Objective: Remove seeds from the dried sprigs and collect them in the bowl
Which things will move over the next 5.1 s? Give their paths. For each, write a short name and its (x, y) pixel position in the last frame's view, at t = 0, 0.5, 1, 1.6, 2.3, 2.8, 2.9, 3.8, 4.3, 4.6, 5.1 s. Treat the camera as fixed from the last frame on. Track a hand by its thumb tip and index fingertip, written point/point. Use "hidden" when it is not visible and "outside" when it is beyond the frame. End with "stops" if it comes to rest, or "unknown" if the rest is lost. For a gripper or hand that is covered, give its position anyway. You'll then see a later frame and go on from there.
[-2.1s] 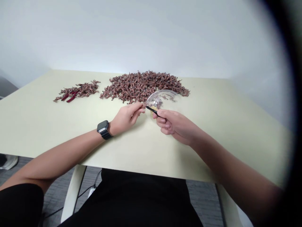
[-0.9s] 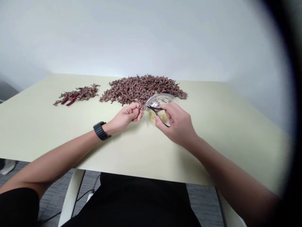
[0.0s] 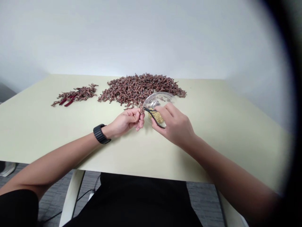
black metal nippers: (152, 113) (153, 112) (152, 113) (151, 114) (149, 119) (153, 113) stops
left hand: (142, 120)/(139, 121) (144, 119)/(143, 120) (143, 118)/(142, 120) (139, 122)/(137, 121) (140, 115)/(135, 123) (141, 114)/(139, 119) stops
right hand: (155, 119)/(154, 111) (156, 119)/(155, 111) (155, 119)/(154, 112) (154, 120)/(152, 115) (151, 124)/(150, 125) (154, 118)/(152, 118) (155, 118)/(154, 114) stops

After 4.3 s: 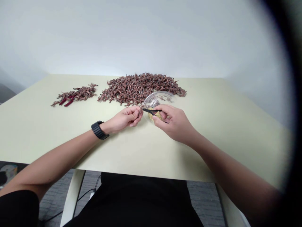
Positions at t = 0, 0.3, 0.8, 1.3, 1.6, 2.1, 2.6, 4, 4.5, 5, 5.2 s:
black metal nippers: (152, 112) (152, 112) (151, 113) (151, 113) (152, 112) (151, 114) (155, 109) (152, 113) (151, 115) (153, 119) (153, 120)
small dried reddish sprig: (141, 111) (141, 111) (141, 111) (141, 111) (143, 111) (143, 113) (143, 109) (143, 111) (142, 113) (143, 118) (143, 118)
left hand: (142, 113)/(139, 118) (142, 112)/(139, 117) (141, 111)/(139, 117) (141, 111)/(141, 118) (140, 110)/(146, 116) (144, 116)/(149, 116) (142, 111)/(146, 116) (143, 111)/(144, 119) (143, 116)/(142, 120) (140, 123)/(139, 125) (140, 123)/(138, 125)
right hand: (154, 118)/(153, 114) (154, 118)/(153, 114) (154, 119)/(152, 114) (153, 118)/(152, 114) (154, 118)/(153, 113) (155, 117)/(155, 121) (157, 115)/(156, 109) (156, 118)/(154, 113) (155, 120)/(153, 116) (157, 125)/(155, 125) (157, 125)/(155, 126)

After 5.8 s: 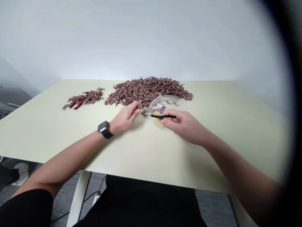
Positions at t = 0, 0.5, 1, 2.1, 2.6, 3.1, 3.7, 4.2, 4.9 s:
black metal nippers: (160, 117) (154, 120) (146, 131) (143, 138) stops
left hand: (141, 109)/(142, 110) (100, 89)/(90, 85) (138, 114)/(137, 111) (137, 115)/(136, 114) (138, 115)/(136, 114) (138, 114)/(135, 113) (138, 113)/(134, 114) stops
right hand: (162, 122)/(160, 122) (156, 126)/(157, 124) (149, 137)/(150, 131) (146, 143)/(147, 138) (143, 143)/(139, 136) (143, 144)/(137, 134) (164, 119)/(159, 120) (161, 120)/(158, 121) (159, 120)/(157, 120)

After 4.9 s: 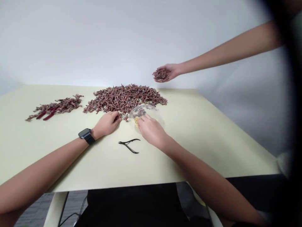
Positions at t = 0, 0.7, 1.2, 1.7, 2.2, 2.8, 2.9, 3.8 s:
small dried reddish sprig: (118, 117) (118, 117) (116, 117) (117, 118) (117, 118) (120, 137) (119, 139) (117, 137)
left hand: (122, 119)/(118, 120) (121, 118)/(118, 120) (119, 117)/(116, 120) (123, 119)/(114, 124) (122, 117)/(121, 120) (125, 147)/(125, 143) (124, 146)/(124, 146) (119, 143)/(119, 144)

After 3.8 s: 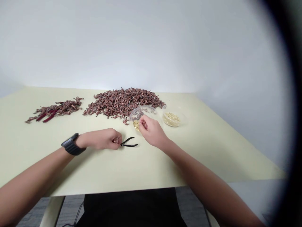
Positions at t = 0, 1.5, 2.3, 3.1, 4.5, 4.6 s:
black metal nippers: (126, 144) (164, 132) (149, 133) (122, 133) (128, 136) (128, 136)
small dried reddish sprig: (116, 140) (139, 132) (129, 132) (112, 129) hidden hidden
left hand: (118, 146)/(118, 146) (160, 137)/(134, 145) (142, 138)/(130, 143) (116, 134)/(116, 134) (123, 134)/(130, 133) (122, 134)/(130, 133)
right hand: (142, 125)/(141, 126) (140, 124)/(140, 124) (141, 124)/(141, 125) (139, 122)/(141, 123) (133, 133)/(132, 135) (134, 133)/(132, 135)

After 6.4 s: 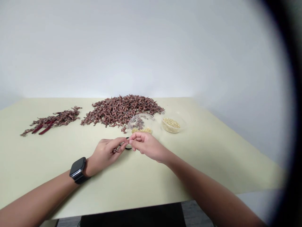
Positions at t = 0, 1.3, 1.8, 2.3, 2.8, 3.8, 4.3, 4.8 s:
right hand: (129, 142)/(130, 145) (130, 145)/(132, 149) (129, 145)/(132, 149) (131, 137)/(133, 145) (172, 90)/(171, 91) (164, 110)/(167, 109) (167, 90)/(164, 91) (144, 130)/(145, 135)

